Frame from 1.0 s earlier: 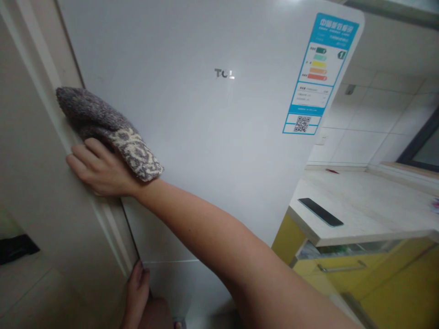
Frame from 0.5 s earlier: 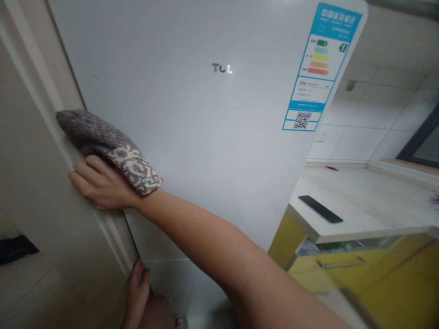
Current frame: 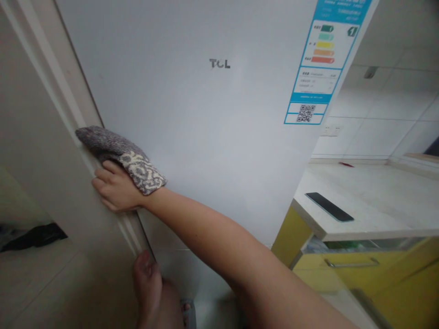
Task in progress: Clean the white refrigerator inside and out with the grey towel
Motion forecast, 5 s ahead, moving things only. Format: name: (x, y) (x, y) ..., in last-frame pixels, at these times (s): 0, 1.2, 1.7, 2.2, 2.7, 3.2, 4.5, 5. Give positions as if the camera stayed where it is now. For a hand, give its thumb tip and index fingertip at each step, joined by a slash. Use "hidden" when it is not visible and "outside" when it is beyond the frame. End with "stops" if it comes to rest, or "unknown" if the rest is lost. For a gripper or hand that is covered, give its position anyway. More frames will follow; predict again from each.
grey patterned towel: hidden (126, 155) (128, 157) (163, 205) (212, 249) (267, 244) hidden hidden
left hand: (155, 256)/(149, 248) (159, 227)/(162, 228) (163, 220)/(167, 223) (161, 200)/(133, 188) (200, 246)/(191, 242) (209, 247)/(200, 234) unknown

